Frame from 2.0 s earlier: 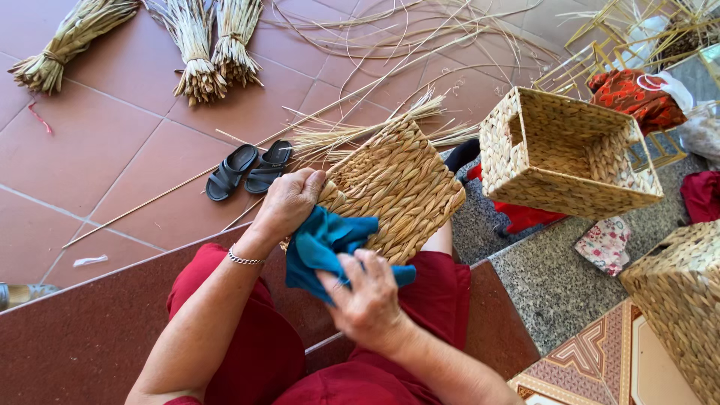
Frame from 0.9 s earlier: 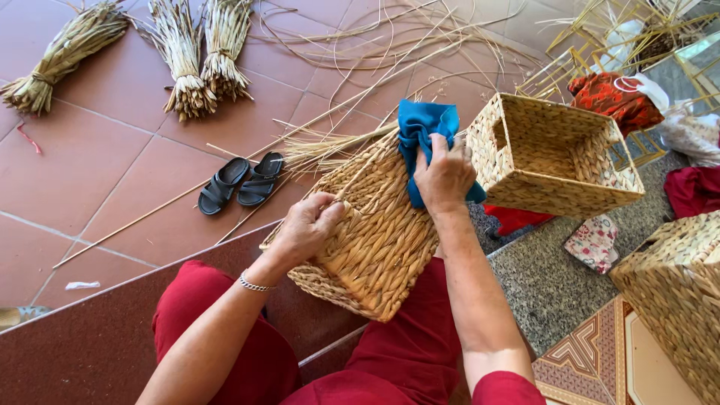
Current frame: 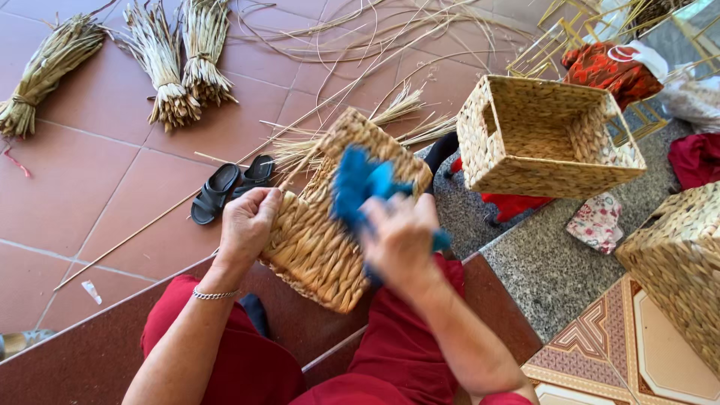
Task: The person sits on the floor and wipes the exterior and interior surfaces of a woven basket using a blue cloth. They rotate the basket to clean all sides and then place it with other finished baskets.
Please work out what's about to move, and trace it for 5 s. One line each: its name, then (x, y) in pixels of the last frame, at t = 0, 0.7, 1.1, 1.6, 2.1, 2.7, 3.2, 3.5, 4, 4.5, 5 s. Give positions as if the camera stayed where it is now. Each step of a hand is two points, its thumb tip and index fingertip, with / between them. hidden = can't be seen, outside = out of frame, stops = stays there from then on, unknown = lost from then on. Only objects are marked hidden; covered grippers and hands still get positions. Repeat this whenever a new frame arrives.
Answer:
rectangular woven basket: (341, 211) (341, 216) (348, 214) (365, 220) (350, 211) (355, 215) (338, 206) (352, 213) (362, 235) (360, 222) (368, 209)
blue cloth: (369, 197) (392, 153) (302, 206) (376, 177) (414, 166) (374, 226) (410, 156) (324, 237) (413, 147) (331, 189) (335, 223)
left hand: (280, 188)/(288, 190) (279, 182)/(308, 199) (253, 188)/(297, 197) (315, 197)/(324, 202) (311, 198)/(316, 191) (309, 200)/(315, 196) (294, 182)/(303, 184) (292, 179)/(298, 183) (310, 192)/(320, 193) (276, 185)/(307, 198) (302, 188)/(306, 191)
right hand: (359, 218)/(367, 211) (381, 153)/(395, 140) (299, 225)/(302, 209) (365, 185)/(382, 166) (407, 166)/(419, 155) (383, 239)/(390, 220) (398, 178)/(421, 148) (335, 278)/(332, 247) (413, 153)/(429, 134) (343, 215)/(344, 191) (341, 277)/(340, 242)

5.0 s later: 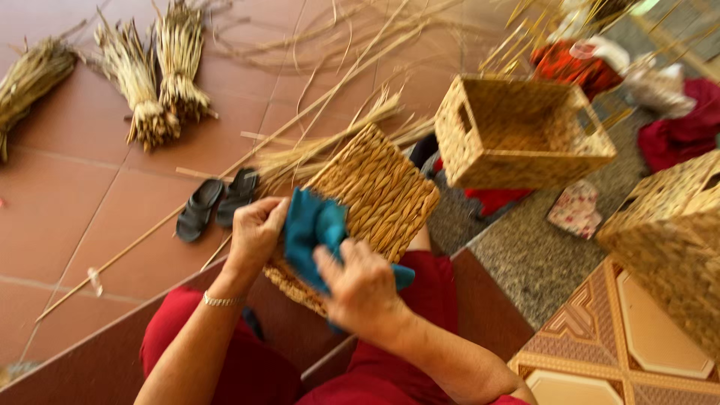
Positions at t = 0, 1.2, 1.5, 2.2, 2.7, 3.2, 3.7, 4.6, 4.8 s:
rectangular woven basket: (352, 219) (286, 244) (268, 257) (242, 261) (221, 240) (227, 214) (251, 210) (281, 219) (279, 220)
blue cloth: (318, 236) (408, 239) (349, 258) (303, 291) (335, 247) (324, 243) (254, 271) (329, 260) (332, 180)
left hand: (285, 205)/(290, 206) (234, 192)/(200, 158) (214, 209)/(176, 164) (210, 272)/(185, 224) (162, 248)/(162, 215) (175, 199)/(121, 168) (214, 195)/(167, 157) (269, 187)/(275, 162) (283, 195)/(284, 167)
right hand: (329, 288)/(324, 254) (411, 242)/(410, 233) (348, 283)/(348, 259) (311, 321)/(310, 294) (336, 260)/(336, 240) (321, 245)/(328, 237) (263, 303)/(261, 277) (338, 224)/(330, 215) (370, 163)/(333, 145)

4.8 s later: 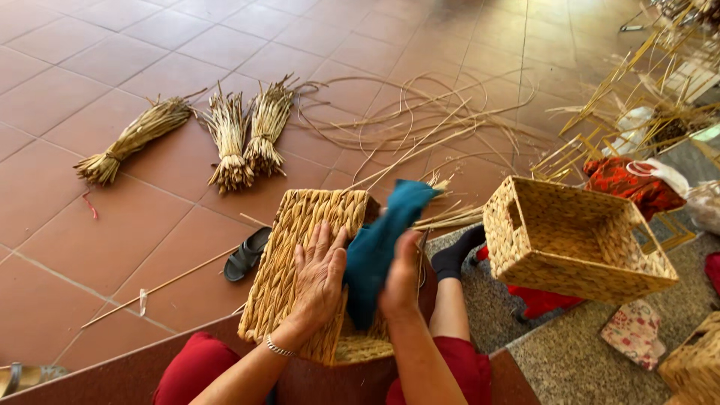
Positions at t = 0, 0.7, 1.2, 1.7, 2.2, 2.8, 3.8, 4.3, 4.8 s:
rectangular woven basket: (328, 277) (341, 269) (331, 257) (320, 270) (322, 274) (300, 254) (309, 258) (323, 257) (319, 260)
blue cloth: (380, 247) (362, 261) (329, 259) (376, 226) (394, 254) (381, 295) (349, 315) (288, 317) (339, 312)
left hand: (336, 256)/(339, 231) (330, 260)/(337, 231) (306, 255)/(294, 217) (316, 303)/(320, 243) (287, 312)/(296, 252) (268, 284)/(270, 232) (292, 280)/(289, 236) (305, 286)/(304, 240) (311, 280)/(308, 241)
right hand: (416, 237)/(384, 218) (381, 253)/(386, 240) (318, 318)/(330, 287) (373, 229)/(383, 211) (400, 250)/(403, 232) (379, 305)/(388, 301) (358, 328)/(371, 323) (298, 334)/(296, 325) (342, 306)/(347, 304)

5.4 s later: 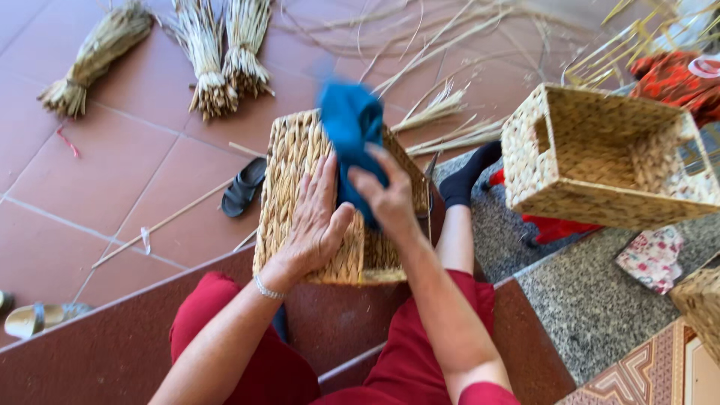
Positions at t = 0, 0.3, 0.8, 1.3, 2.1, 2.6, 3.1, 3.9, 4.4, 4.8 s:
rectangular woven basket: (340, 200) (347, 191) (368, 191) (370, 203) (338, 195) (320, 191) (327, 191) (284, 194) (292, 180) (287, 190)
blue cloth: (351, 135) (350, 213) (399, 142) (406, 233) (336, 250) (373, 249) (369, 256) (350, 256) (256, 273) (328, 271)
left hand: (350, 207)/(329, 159) (315, 172)/(306, 137) (392, 224)/(368, 156) (376, 204)/(356, 153) (308, 190)/(290, 154) (291, 200)/(297, 175) (298, 191)/(283, 163) (217, 191)/(191, 154) (273, 197)/(241, 142) (242, 189)/(235, 160)
right hand: (354, 174)/(359, 149) (345, 263)/(355, 239) (420, 109)/(439, 80) (405, 280)/(414, 258) (363, 284)/(356, 265) (394, 267)/(396, 249) (364, 276)/(372, 258) (370, 276)/(357, 254) (270, 308)/(264, 266) (352, 300)/(340, 270)

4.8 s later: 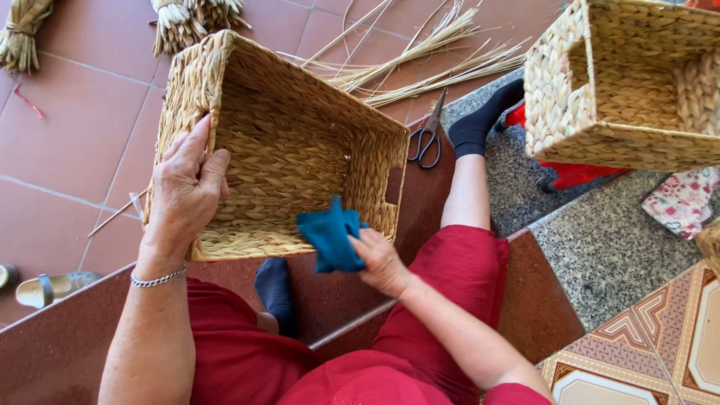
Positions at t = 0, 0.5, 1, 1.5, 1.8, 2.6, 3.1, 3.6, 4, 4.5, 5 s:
rectangular woven basket: (279, 152) (273, 163) (277, 153) (287, 154) (281, 167) (289, 174) (304, 182) (300, 187) (360, 179) (339, 210) (338, 222)
blue cloth: (333, 236) (423, 152) (388, 193) (290, 44) (325, 97) (356, 94) (363, 122) (414, 158) (430, 155) (403, 241) (389, 187)
left hand: (225, 152)/(214, 116) (228, 170)/(212, 134) (222, 155)/(210, 126) (256, 168)/(252, 138) (250, 191)/(246, 157) (278, 192)/(276, 163) (278, 198)/(281, 167) (267, 201)/(267, 175) (270, 233)/(262, 223) (241, 222)/(207, 204) (247, 248)/(236, 233)
right hand: (359, 266)/(346, 235) (418, 161)/(429, 154) (391, 227)/(392, 203) (340, 121)/(324, 52) (348, 117)/(346, 76) (387, 136)/(382, 78) (382, 146)/(388, 100) (429, 169)/(433, 139) (438, 162)/(439, 145) (420, 252)/(409, 229) (366, 221)/(399, 179)

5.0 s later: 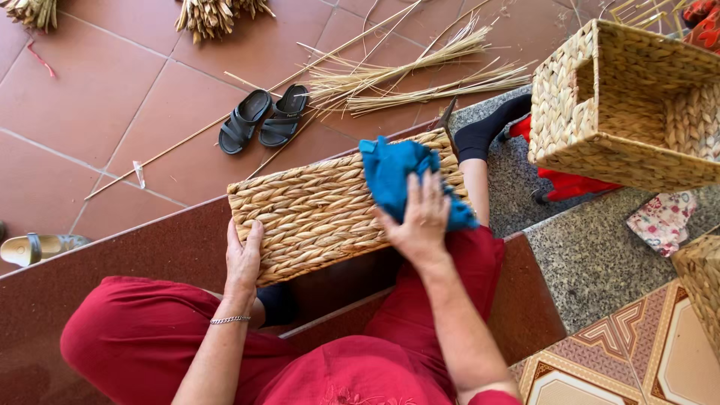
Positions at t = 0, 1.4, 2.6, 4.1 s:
blue cloth: (403, 178) (293, 215) (445, 144) (303, 217)
left hand: (257, 221)/(245, 205) (239, 227)/(245, 210) (242, 228)/(247, 216) (235, 228)/(250, 217)
right hand: (376, 208)/(414, 171) (317, 234)/(316, 213) (440, 160)/(461, 134) (334, 226)/(324, 205)

